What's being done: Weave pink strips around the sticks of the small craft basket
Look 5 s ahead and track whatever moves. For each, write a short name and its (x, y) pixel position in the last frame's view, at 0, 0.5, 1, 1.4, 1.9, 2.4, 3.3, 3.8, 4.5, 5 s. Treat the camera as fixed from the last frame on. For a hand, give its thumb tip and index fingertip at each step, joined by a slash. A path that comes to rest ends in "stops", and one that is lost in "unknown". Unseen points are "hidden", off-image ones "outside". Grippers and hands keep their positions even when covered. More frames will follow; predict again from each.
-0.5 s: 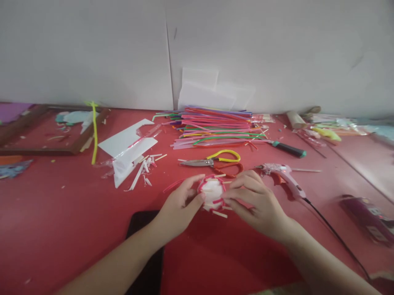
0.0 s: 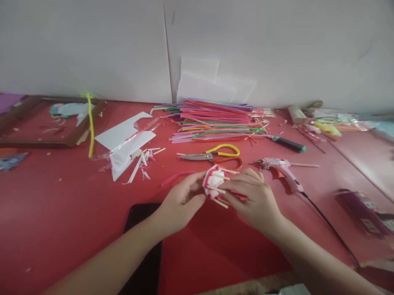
small craft basket with wooden sticks: (215, 183) (216, 184) (218, 185) (211, 181) (213, 184) (214, 188) (212, 200) (215, 201) (213, 203) (211, 197)
long pink weaving strip: (240, 197) (238, 196) (236, 197) hidden hidden hidden hidden hidden (263, 244) (263, 236)
left hand: (208, 194)/(215, 176) (211, 195)/(217, 178) (207, 193)/(214, 190) (200, 184)/(208, 179) (206, 187)/(208, 182) (204, 188)/(207, 187) (204, 191)/(206, 187) (206, 191)/(208, 193) (204, 191)/(208, 194) (200, 185)/(208, 185)
right hand: (221, 190)/(219, 191) (218, 188)/(215, 189) (218, 186)/(215, 184) (220, 190)/(215, 185) (222, 189)/(218, 191) (226, 184)/(223, 189) (215, 189)/(213, 190) (215, 189)/(216, 191) (211, 188)/(210, 188) (211, 186)/(209, 186)

